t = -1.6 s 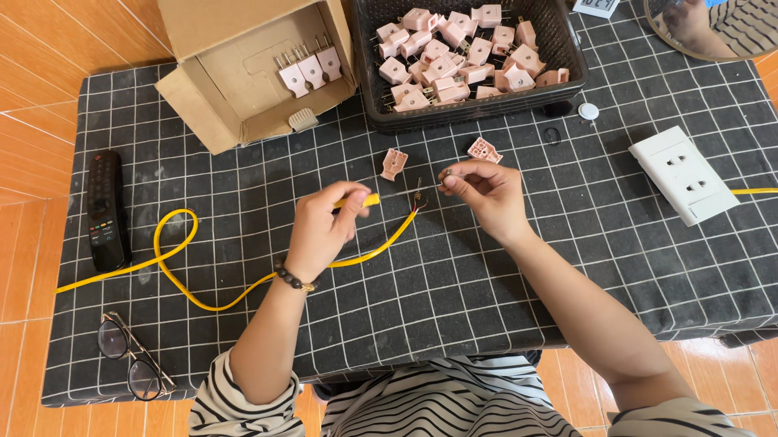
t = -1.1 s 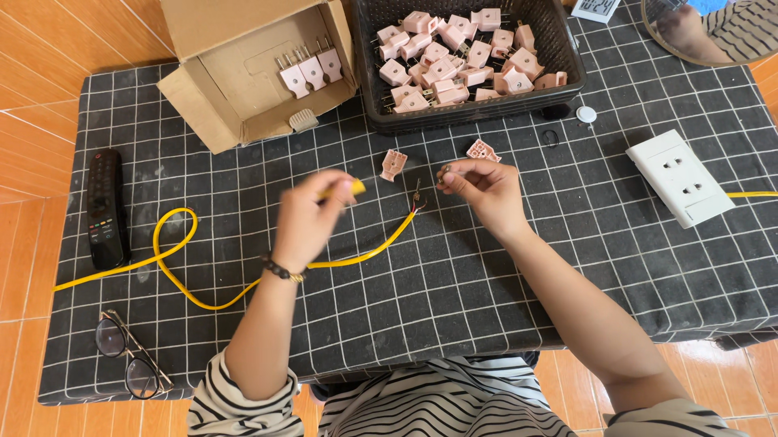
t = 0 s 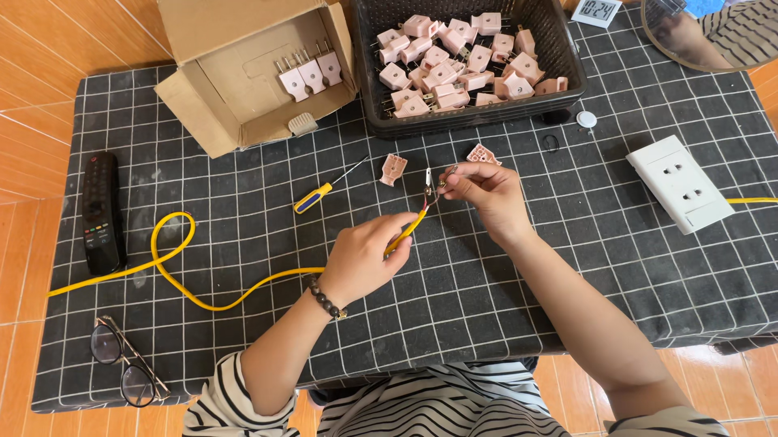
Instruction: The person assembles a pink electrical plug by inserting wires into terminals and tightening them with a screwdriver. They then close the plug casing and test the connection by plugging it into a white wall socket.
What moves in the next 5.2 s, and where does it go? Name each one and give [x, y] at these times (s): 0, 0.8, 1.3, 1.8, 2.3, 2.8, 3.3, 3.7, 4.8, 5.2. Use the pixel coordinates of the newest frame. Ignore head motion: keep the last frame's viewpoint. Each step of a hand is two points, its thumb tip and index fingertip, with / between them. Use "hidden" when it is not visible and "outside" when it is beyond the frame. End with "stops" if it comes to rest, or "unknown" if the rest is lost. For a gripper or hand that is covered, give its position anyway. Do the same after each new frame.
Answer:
yellow-handled screwdriver: [327, 188] [327, 188] [327, 188] [327, 188] [327, 188] [326, 188] [360, 205] [358, 207] [362, 214] [364, 209]
yellow electrical cable: [258, 285] [257, 286] [257, 286] [256, 286] [257, 285] [243, 298] [239, 301] [246, 293] stops
metal plug prong terminal: [442, 183] [437, 192] [435, 191] [437, 190] [439, 191] [438, 193] [438, 194] [434, 197] stops
left hand: [408, 237]/[416, 216] [407, 237]/[415, 216] [404, 235]/[412, 213] [406, 235]/[414, 213] [404, 234]/[413, 213] [330, 200]/[327, 179] [361, 208]/[351, 195] [355, 199]/[354, 200] [355, 202]/[357, 210] [360, 204]/[361, 207]
right hand: [449, 176]/[448, 172] [443, 187]/[440, 183] [443, 186]/[437, 183] [444, 189]/[440, 184] [445, 191]/[438, 189] [447, 190]/[438, 188] [446, 190]/[438, 188] [441, 193]/[435, 191] stops

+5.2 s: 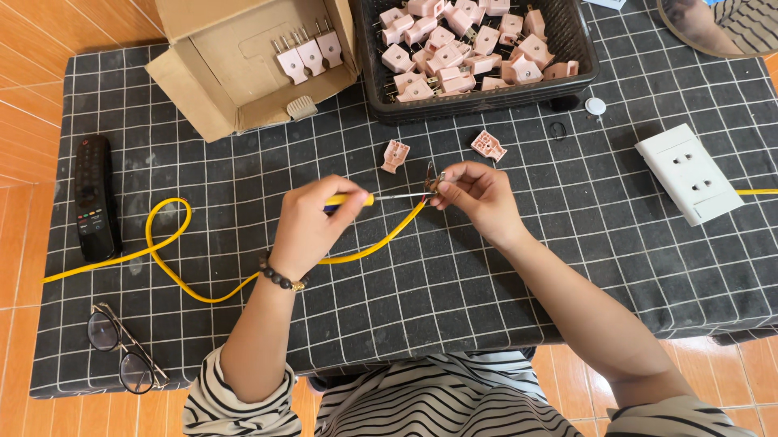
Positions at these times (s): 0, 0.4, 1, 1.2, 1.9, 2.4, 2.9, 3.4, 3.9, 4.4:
yellow-handled screwdriver: [366, 199] [367, 192] [376, 197] [370, 197] [380, 202] [343, 180] [324, 181] stops
metal plug prong terminal: [435, 185] [435, 182] [436, 182] [438, 179] [442, 180] [430, 186] [434, 184] [435, 158] stops
pink plug casing base half: [487, 146] [487, 146] [487, 146] [487, 146] [487, 146] [487, 146] [487, 146] [487, 146] [483, 149] [468, 154]
left hand: [361, 193]/[362, 196] [364, 195]/[369, 191] [371, 205]/[381, 204] [354, 191]/[362, 182] [376, 207]/[387, 195] [344, 188]/[347, 171] [393, 215]/[394, 210] [404, 217]/[407, 219] stops
right hand: [441, 185]/[441, 182] [442, 182]/[440, 180] [442, 182]/[442, 181] [443, 180]/[443, 177] [447, 181]/[447, 177] [434, 186]/[434, 181] [441, 180]/[440, 178] [497, 136]/[506, 121] [475, 164]/[487, 141] [461, 162]/[456, 159]

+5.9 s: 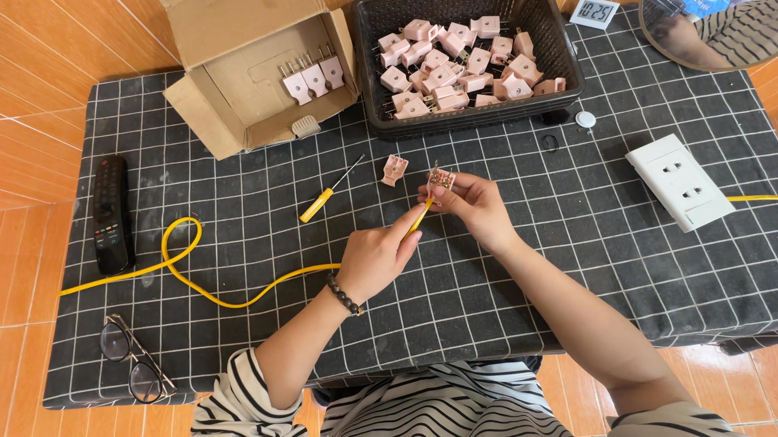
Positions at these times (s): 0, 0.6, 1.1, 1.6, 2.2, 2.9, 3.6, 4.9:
yellow electrical cable: [267, 288] [269, 288] [270, 288] [272, 290] [270, 292] [262, 303] stops
metal plug prong terminal: [446, 178] [448, 179] [448, 181] [451, 178] [446, 186] [421, 217] [421, 208] [426, 207]
pink plug casing base half: [441, 181] [443, 181] [442, 184] [445, 183] [438, 191] [418, 223] [416, 214] [420, 213]
left hand: [416, 235]/[424, 206] [418, 236]/[427, 206] [418, 237]/[428, 208] [417, 236]/[433, 204] [416, 226]/[427, 202] [415, 222]/[421, 206] [395, 196]/[401, 173] [417, 208]/[420, 196]
right hand: [432, 189]/[426, 173] [431, 188]/[428, 174] [432, 185]/[427, 177] [442, 179]/[431, 178] [435, 191]/[426, 188] [407, 229]/[400, 229] [410, 217]/[400, 214] [409, 214]/[403, 211]

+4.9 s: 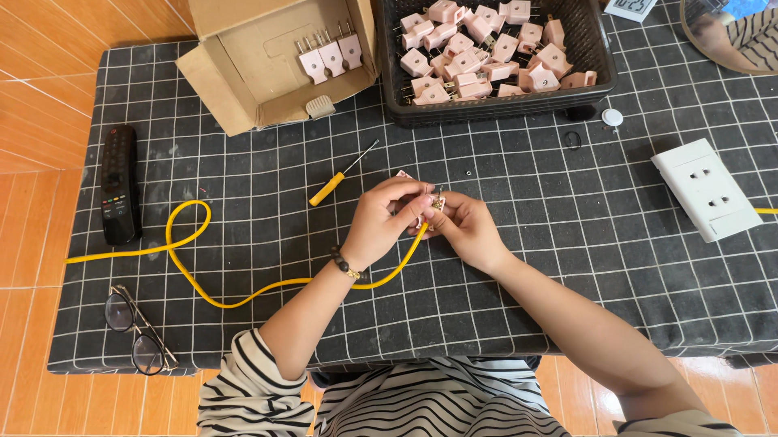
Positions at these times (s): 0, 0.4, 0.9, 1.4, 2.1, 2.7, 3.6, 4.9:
metal plug prong terminal: [439, 202] [436, 207] [435, 209] [436, 208] [444, 201] [451, 195] [454, 186] [453, 187]
pink plug casing base half: [433, 208] [431, 212] [430, 214] [431, 214] [433, 224] [442, 200] stops
pink plug casing cover half: [404, 176] [404, 176] [404, 176] [404, 176] [404, 176] [404, 176] [408, 184] [418, 202]
left hand: [430, 202]/[433, 189] [431, 206]/[432, 187] [429, 206]/[430, 193] [426, 207]/[429, 179] [426, 221]/[445, 208] [440, 228]/[441, 169] [403, 192]/[405, 183] [410, 188]/[420, 187]
right hand: [421, 208]/[414, 204] [421, 217]/[413, 210] [420, 220]/[413, 212] [419, 221]/[411, 213] [420, 231]/[414, 221] [429, 204]/[422, 195] [435, 192]/[428, 191] [436, 195]/[424, 194]

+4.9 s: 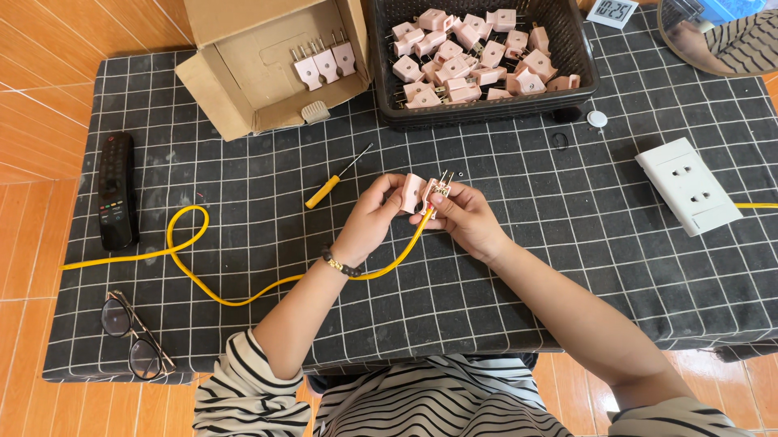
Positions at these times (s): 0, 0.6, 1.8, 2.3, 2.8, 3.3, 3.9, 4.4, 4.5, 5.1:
pink plug casing base half: [436, 193] [431, 199] [429, 208] [427, 208] [425, 205] [428, 202] [418, 230] [406, 221] stops
pink plug casing cover half: [412, 193] [407, 201] [424, 206] [422, 206] [422, 204] [425, 200] [417, 229] [406, 221] stops
left hand: [404, 189]/[414, 187] [406, 219]/[412, 172] [423, 225]/[429, 199] [417, 221]/[426, 198] [411, 222]/[421, 198] [416, 223]/[428, 199] [429, 221]/[410, 241] [413, 199]/[400, 229] stops
right hand: [430, 194]/[419, 193] [421, 199]/[412, 201] [418, 206]/[411, 201] [417, 212]/[408, 199] [417, 226]/[405, 200] [410, 212]/[408, 200] [407, 247]/[411, 175] [461, 180]/[461, 170] [464, 182]/[464, 176] [445, 180]/[446, 179]

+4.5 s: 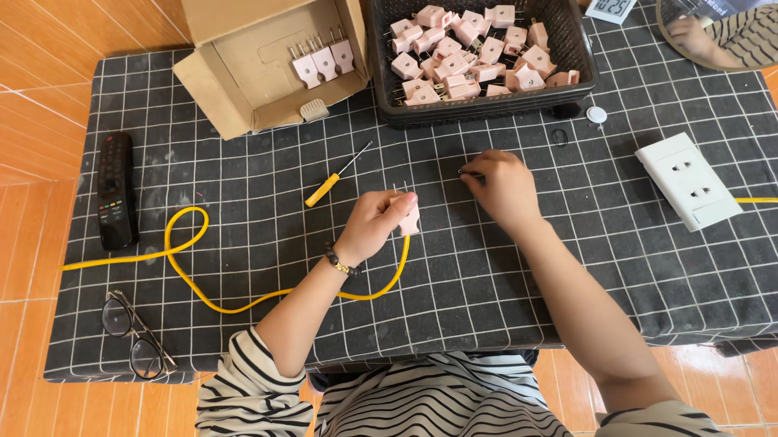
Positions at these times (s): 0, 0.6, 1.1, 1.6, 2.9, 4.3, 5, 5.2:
yellow-handled screwdriver: [333, 178] [333, 178] [333, 178] [333, 178] [393, 189] [395, 202] [393, 193] [394, 195]
yellow electrical cable: [264, 297] [265, 297] [264, 296] [264, 296] [256, 279] [267, 277] stops
pink plug casing base half: [408, 216] [412, 216] [414, 217] [414, 215] [458, 164] [453, 175] stops
pink plug casing cover half: [408, 216] [412, 216] [414, 216] [413, 214] [457, 164] [447, 175] stops
left hand: [414, 195]/[402, 224] [416, 196]/[405, 225] [420, 191]/[409, 227] [416, 193]/[401, 222] [389, 199]/[394, 178] [393, 201]/[383, 194] [393, 198]/[393, 186] [393, 202]/[387, 184]
right hand: [465, 178]/[465, 172] [446, 176]/[447, 175] [416, 210]/[407, 214] [415, 216]/[404, 205] [443, 174]/[451, 168] [436, 187]/[457, 181] stops

